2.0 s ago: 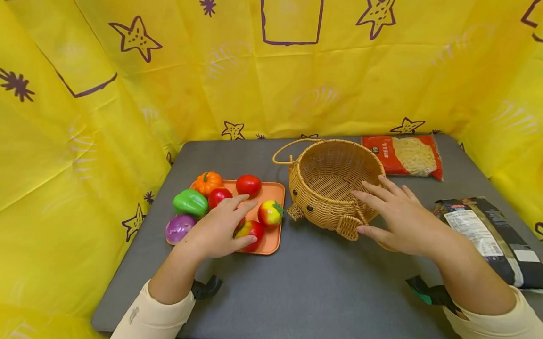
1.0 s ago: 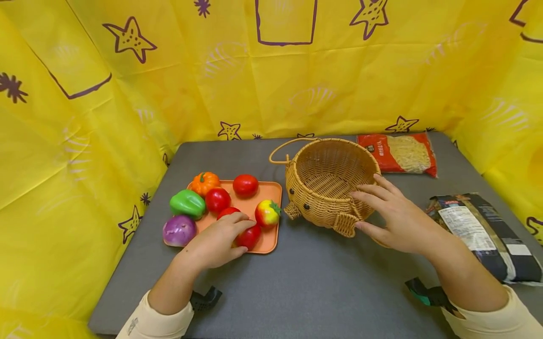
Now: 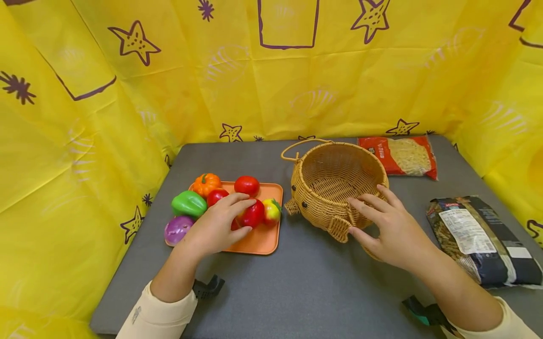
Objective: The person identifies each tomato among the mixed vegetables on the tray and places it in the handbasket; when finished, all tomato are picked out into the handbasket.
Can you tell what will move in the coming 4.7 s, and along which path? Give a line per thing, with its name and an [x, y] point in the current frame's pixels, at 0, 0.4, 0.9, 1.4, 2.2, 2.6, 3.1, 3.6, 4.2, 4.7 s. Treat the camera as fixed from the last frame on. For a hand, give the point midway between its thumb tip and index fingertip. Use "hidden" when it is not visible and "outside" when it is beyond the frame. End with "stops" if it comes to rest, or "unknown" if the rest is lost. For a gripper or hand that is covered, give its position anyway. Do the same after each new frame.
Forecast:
red tomato with yellow top: [251, 214] [262, 195] [285, 174] [312, 168] [331, 179] [327, 190] stops
yellow-red tomato with green stem: [271, 212] [271, 212] [271, 212] [271, 212] [271, 212] [271, 212] [271, 212] [271, 212] [258, 233] [259, 233]
left hand: [250, 217] [260, 197] [285, 175] [313, 167] [332, 179] [331, 176] [314, 183] [282, 204] [264, 231] [261, 236]

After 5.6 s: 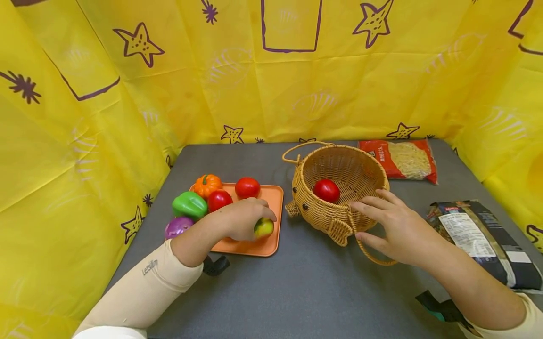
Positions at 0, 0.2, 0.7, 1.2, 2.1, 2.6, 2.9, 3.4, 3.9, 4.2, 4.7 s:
yellow-red tomato with green stem: [263, 227] [265, 222] [277, 198] [296, 176] [334, 176] [361, 191] stops
left hand: [264, 231] [267, 226] [278, 202] [295, 181] [330, 179] [334, 181] [333, 178] [306, 175] [276, 177] [263, 179] [253, 185]

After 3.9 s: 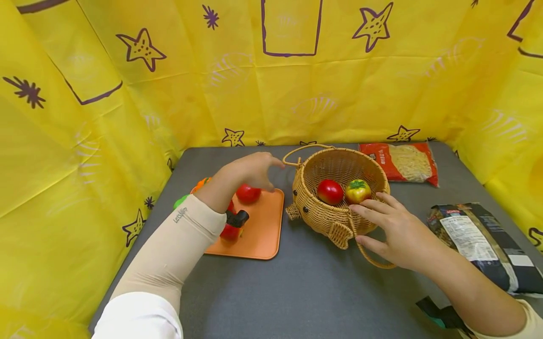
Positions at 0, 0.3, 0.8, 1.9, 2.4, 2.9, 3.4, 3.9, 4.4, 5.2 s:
oval red tomato: [249, 193] [249, 193] [250, 192] [250, 192] [260, 181] [279, 171] [301, 166] [323, 166] [337, 183] hidden
left hand: [276, 180] [264, 183] [253, 188] [252, 190] [260, 182] [276, 171] [296, 164] [319, 164] [332, 182] [325, 185]

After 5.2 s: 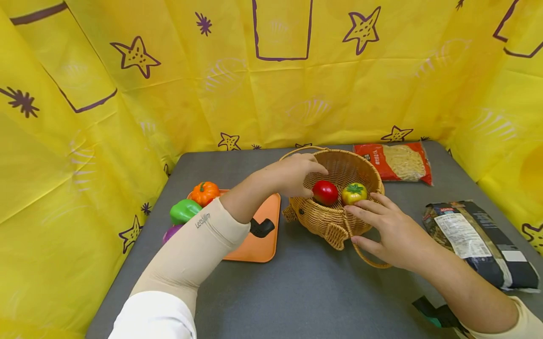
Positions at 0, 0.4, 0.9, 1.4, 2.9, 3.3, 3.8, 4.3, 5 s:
red tomato with yellow top: [229, 232] [229, 232] [229, 232] [230, 229] [239, 224] [247, 210] [262, 194] [277, 175] [312, 171]
left hand: [319, 186] [294, 192] [259, 210] [239, 229] [242, 226] [249, 214] [264, 197] [280, 178] [316, 174]

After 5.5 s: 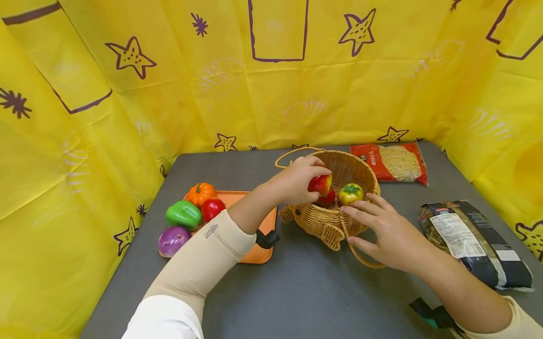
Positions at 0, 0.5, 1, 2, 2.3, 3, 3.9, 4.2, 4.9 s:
red tomato with yellow top: [319, 184] [314, 191] [309, 198] stops
round red tomato: [213, 210] [213, 210] [213, 210] [213, 210] [212, 212] [217, 213] [234, 193] [246, 184] [279, 168]
left hand: [324, 184] [324, 186] [303, 181] [232, 195] [224, 203] [223, 213] [242, 193] [254, 183] [287, 168]

